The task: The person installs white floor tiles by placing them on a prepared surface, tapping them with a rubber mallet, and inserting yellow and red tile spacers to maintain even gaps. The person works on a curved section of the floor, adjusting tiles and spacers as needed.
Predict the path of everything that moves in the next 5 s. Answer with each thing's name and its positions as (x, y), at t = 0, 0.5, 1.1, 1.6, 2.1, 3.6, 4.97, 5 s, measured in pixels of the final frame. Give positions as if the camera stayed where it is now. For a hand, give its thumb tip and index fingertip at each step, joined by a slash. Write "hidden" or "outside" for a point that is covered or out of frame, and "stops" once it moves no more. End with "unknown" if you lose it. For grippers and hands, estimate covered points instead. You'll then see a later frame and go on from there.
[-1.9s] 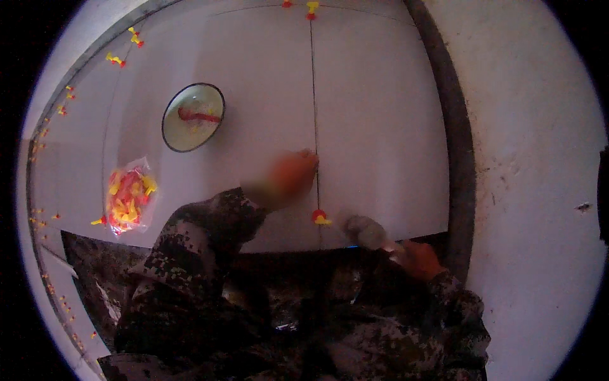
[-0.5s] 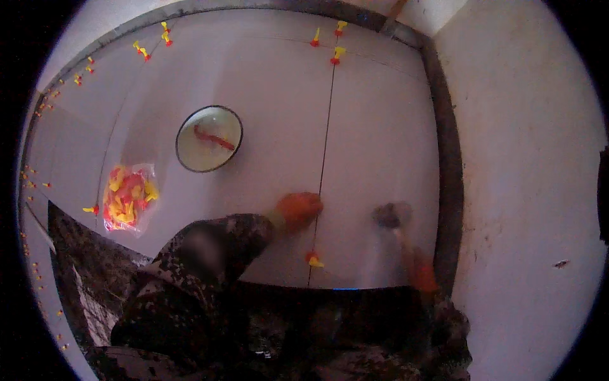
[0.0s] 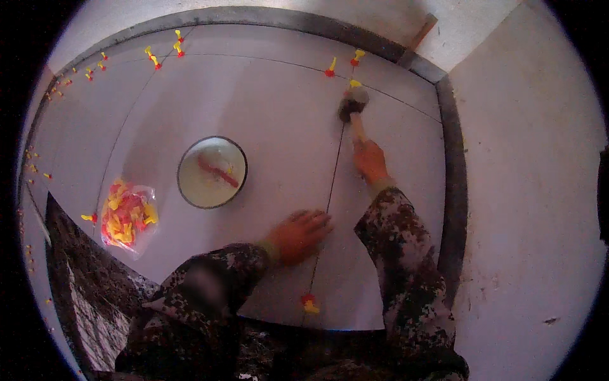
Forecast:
rubber mallet with wooden handle: (355, 112) (389, 130) (391, 194) (380, 186) (365, 184) (404, 209) (424, 130) (426, 127)
left hand: (317, 248)/(331, 231) (325, 241)/(338, 216) (335, 237)/(349, 210) (326, 237)/(338, 212) (306, 244)/(321, 230) (284, 252)/(298, 228) (349, 186)/(348, 157) (350, 187)/(349, 158)
right hand: (357, 142)/(362, 151) (381, 160)/(385, 160) (389, 232)/(396, 234) (374, 230)/(379, 227) (367, 228)/(369, 218) (393, 247)/(397, 239) (418, 153)/(420, 159) (420, 147)/(422, 154)

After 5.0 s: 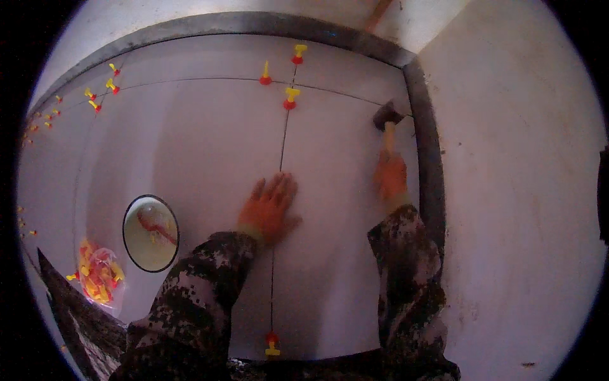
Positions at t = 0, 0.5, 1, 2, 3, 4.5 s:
rubber mallet with wooden handle: (389, 126) (391, 113) (384, 168) (395, 183) (373, 247) (376, 249)
yellow and red tile spacer: hidden hidden hidden hidden (122, 273) (419, 198)
left hand: (297, 218)/(293, 183) (299, 222)/(295, 186) (292, 224)/(287, 191) (183, 269)/(183, 266) (123, 274)/(121, 271) (369, 162)/(359, 133)
right hand: (383, 152)/(386, 158) (382, 138)/(387, 145) (372, 202)/(381, 203) (377, 205)/(382, 204) (374, 317)/(378, 315) (416, 196)/(419, 200)

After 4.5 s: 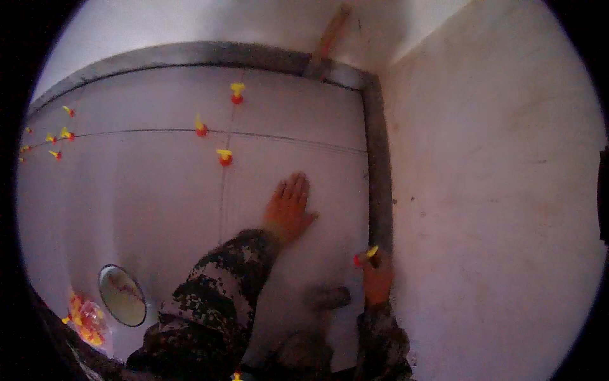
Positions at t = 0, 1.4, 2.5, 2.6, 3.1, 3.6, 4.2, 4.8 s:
yellow and red tile spacer: (365, 255) (355, 142) (362, 136) (362, 134) (364, 141) (357, 139) (354, 128) (338, 126)
left hand: (316, 215)/(307, 183) (345, 134)/(345, 141) (337, 133)/(341, 134) (328, 129)/(332, 131) (306, 118)/(316, 120) (322, 123)/(329, 128) (298, 108)/(308, 108) (315, 113)/(320, 113)
right hand: (362, 255)/(367, 256) (357, 138)/(353, 137) (374, 138)/(365, 140) (375, 137)/(371, 143) (370, 141)/(373, 136) (364, 137)/(366, 134) (363, 126)/(362, 122) (348, 126)/(345, 121)

